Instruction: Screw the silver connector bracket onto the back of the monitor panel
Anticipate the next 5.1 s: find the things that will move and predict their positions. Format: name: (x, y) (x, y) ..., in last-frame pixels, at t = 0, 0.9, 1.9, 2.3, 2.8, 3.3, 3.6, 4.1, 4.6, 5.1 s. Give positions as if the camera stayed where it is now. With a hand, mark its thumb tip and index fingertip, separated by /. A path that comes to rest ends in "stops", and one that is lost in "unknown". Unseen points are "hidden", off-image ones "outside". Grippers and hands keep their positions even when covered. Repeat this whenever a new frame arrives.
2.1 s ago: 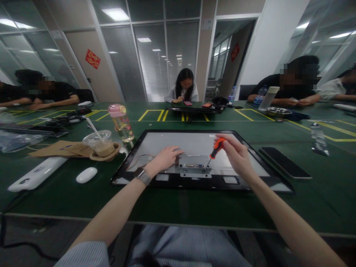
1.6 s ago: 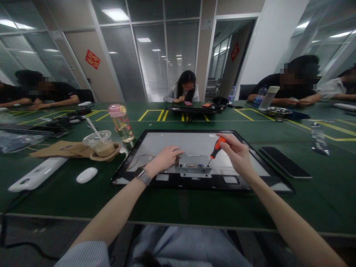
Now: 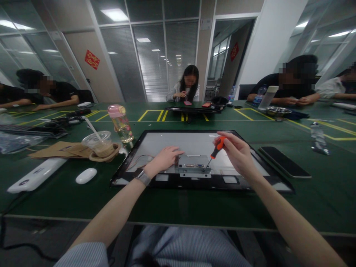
orange and black screwdriver: (216, 150) (216, 150) (215, 146) (205, 152) (204, 153) (203, 154) (203, 153) (204, 153) (202, 156) (202, 156)
left hand: (174, 157)/(184, 152) (176, 155)/(181, 151) (169, 151)/(172, 146) (169, 152)/(172, 147) (169, 152)/(172, 147) (169, 152)/(172, 147) (169, 152)/(172, 147) (169, 152)/(172, 147) (169, 152)/(172, 147) (178, 151)/(180, 154)
right hand: (223, 139)/(217, 135) (221, 143)/(216, 141) (222, 143)/(225, 135) (212, 149)/(212, 142) (210, 150)/(210, 143) (209, 150)/(209, 144) (209, 150)/(209, 144) (209, 150)/(209, 144) (208, 154)/(207, 146) (207, 155)/(205, 147)

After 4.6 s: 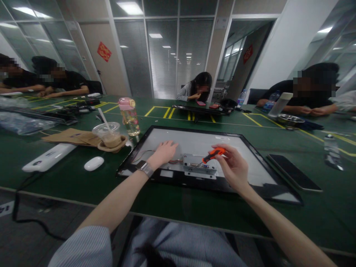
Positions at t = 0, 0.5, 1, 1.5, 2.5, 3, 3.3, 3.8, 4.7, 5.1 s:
orange and black screwdriver: (210, 156) (210, 156) (207, 151) (203, 150) (205, 152) (207, 153) (206, 151) (205, 151) (205, 151) (208, 154)
left hand: (174, 149)/(177, 145) (183, 150)/(185, 153) (183, 166)/(186, 155) (184, 163)/(186, 155) (181, 152)/(182, 146) stops
right hand: (216, 155)/(216, 147) (215, 155)/(215, 148) (206, 146)/(207, 141) (208, 145)/(203, 135) (210, 147)/(206, 138) (210, 147)/(208, 142) (214, 144)/(207, 136) (212, 144)/(204, 136) (215, 144)/(207, 135) (212, 147)/(210, 145)

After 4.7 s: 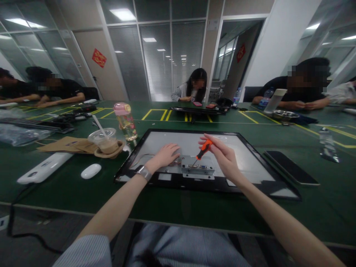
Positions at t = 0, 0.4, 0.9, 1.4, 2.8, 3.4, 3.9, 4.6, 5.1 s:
right hand: (210, 145)/(203, 136) (207, 147)/(205, 146) (210, 147)/(204, 143) (210, 147)/(204, 140) (212, 146)/(205, 142) (209, 148)/(201, 142) (210, 146)/(203, 138) (207, 149)/(204, 143) (212, 148)/(205, 137)

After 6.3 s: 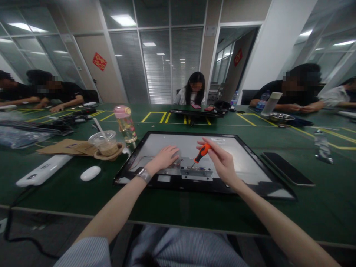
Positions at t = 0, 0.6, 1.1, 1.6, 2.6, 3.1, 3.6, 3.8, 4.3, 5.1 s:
right hand: (208, 151)/(201, 140) (206, 151)/(201, 145) (206, 153)/(200, 149) (206, 152)/(201, 151) (207, 150)/(203, 147) (207, 149)/(202, 142) (205, 152)/(202, 143) (207, 149)/(201, 138) (204, 151)/(201, 144) (207, 153)/(201, 146)

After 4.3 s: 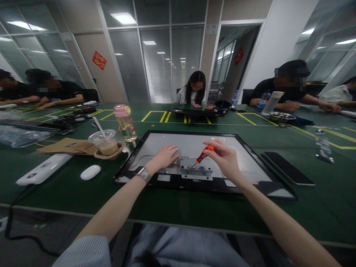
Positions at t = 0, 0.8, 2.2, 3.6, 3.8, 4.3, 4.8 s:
right hand: (204, 150)/(201, 144) (206, 152)/(201, 145) (202, 156)/(199, 152) (212, 155)/(207, 146) (210, 155)/(207, 150) (208, 159)/(204, 150) (209, 156)/(204, 149)

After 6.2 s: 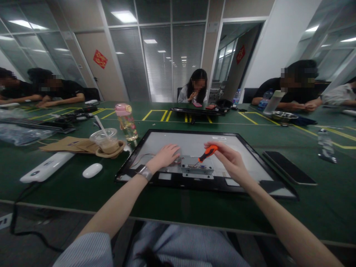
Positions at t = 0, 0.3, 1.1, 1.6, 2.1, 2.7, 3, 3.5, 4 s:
right hand: (214, 152)/(207, 144) (213, 155)/(211, 152) (211, 155)/(208, 149) (212, 155)/(208, 145) (211, 155)/(208, 144) (212, 154)/(206, 146) (216, 152)/(207, 143) stops

